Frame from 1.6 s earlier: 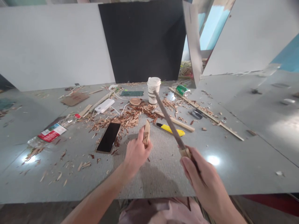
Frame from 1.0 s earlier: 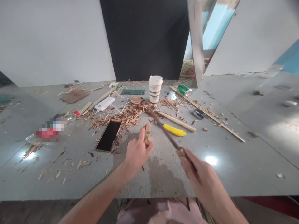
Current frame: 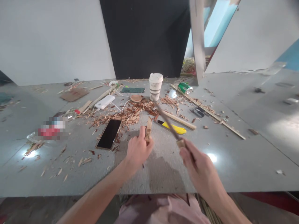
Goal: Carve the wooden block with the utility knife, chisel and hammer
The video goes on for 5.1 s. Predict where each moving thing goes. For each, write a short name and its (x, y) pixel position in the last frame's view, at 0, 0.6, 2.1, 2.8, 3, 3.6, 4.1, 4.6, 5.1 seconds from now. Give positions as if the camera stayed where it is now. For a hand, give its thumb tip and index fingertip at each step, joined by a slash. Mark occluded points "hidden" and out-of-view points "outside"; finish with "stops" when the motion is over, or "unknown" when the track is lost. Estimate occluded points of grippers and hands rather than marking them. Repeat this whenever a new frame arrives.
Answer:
long blade with wooden handle: (176, 134) (170, 138) (162, 140) (167, 136) (171, 134) (176, 129) (167, 138) (165, 141) (166, 132)
left hand: (148, 138)/(145, 131) (148, 138)/(145, 131) (147, 138)/(144, 132) (147, 138)/(144, 132) (147, 138)/(144, 132) (147, 137)/(144, 132) (147, 137)/(144, 133) (146, 137)/(143, 131) (145, 132)/(144, 128)
right hand: (181, 149)/(176, 147) (177, 150)/(175, 153) (172, 149)/(167, 145) (173, 147)/(170, 148) (176, 144)/(171, 144) (178, 147)/(173, 143) (173, 149)/(169, 149) (172, 151)/(168, 151) (174, 141)/(166, 142)

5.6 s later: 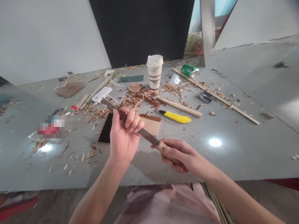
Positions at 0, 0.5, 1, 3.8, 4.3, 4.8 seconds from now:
long blade with wooden handle: (145, 134) (134, 141) (132, 143) hidden (187, 142) (181, 136)
left hand: (117, 107)/(128, 112) (97, 111)/(112, 130) (96, 114)/(111, 132) (189, 180)/(200, 194) (165, 165)/(164, 142) (160, 153)/(159, 151)
right hand: (161, 145)/(155, 152) (161, 160)/(152, 167) (156, 161)/(152, 170) unknown

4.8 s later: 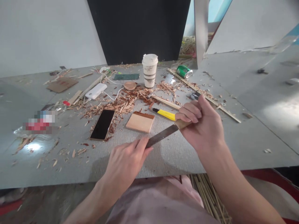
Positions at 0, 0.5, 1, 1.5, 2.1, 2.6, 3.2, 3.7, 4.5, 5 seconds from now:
wooden block: (141, 122) (141, 122) (141, 122) (141, 122) (145, 123) (138, 120) (136, 121) (136, 120) (138, 129) (137, 121)
long blade with wooden handle: (170, 130) (173, 132) (168, 131) (176, 124) (156, 110) (155, 113) (173, 115) (157, 135) (178, 98) (179, 97)
left hand: (151, 147)/(150, 145) (150, 147)/(147, 149) (147, 146)/(145, 144) (140, 120)/(133, 115) (143, 125)/(133, 109) (137, 128)/(136, 127) (135, 126)/(133, 126) (133, 126)/(131, 127) (130, 134)/(128, 137) (130, 121)/(131, 116)
right hand: (198, 89)/(205, 112) (199, 90)/(207, 112) (189, 105)/(193, 114) (185, 137)/(196, 140) (158, 123)/(153, 127) (159, 130)/(161, 137) (171, 142)/(167, 147) (163, 147)/(165, 157) (185, 102)/(185, 101) (253, 117)/(255, 117)

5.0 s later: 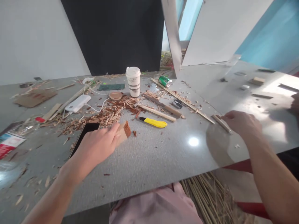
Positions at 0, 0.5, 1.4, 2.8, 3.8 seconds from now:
wooden-handled chisel: (222, 124) (212, 108) (121, 103) (124, 105) (125, 109)
left hand: (114, 134)/(115, 128) (123, 132)/(120, 126) (124, 104)/(129, 107) (130, 110)/(135, 106) (131, 113)/(135, 112)
right hand: (221, 118)/(222, 118) (210, 112)/(209, 113) (125, 110)/(124, 112) (126, 112)/(128, 113) (166, 108)/(168, 107)

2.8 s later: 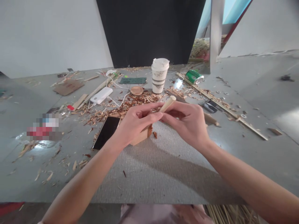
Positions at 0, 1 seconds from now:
left hand: (164, 113)/(168, 107) (163, 117)/(166, 115)
right hand: (157, 114)/(158, 116) (198, 111)/(200, 110)

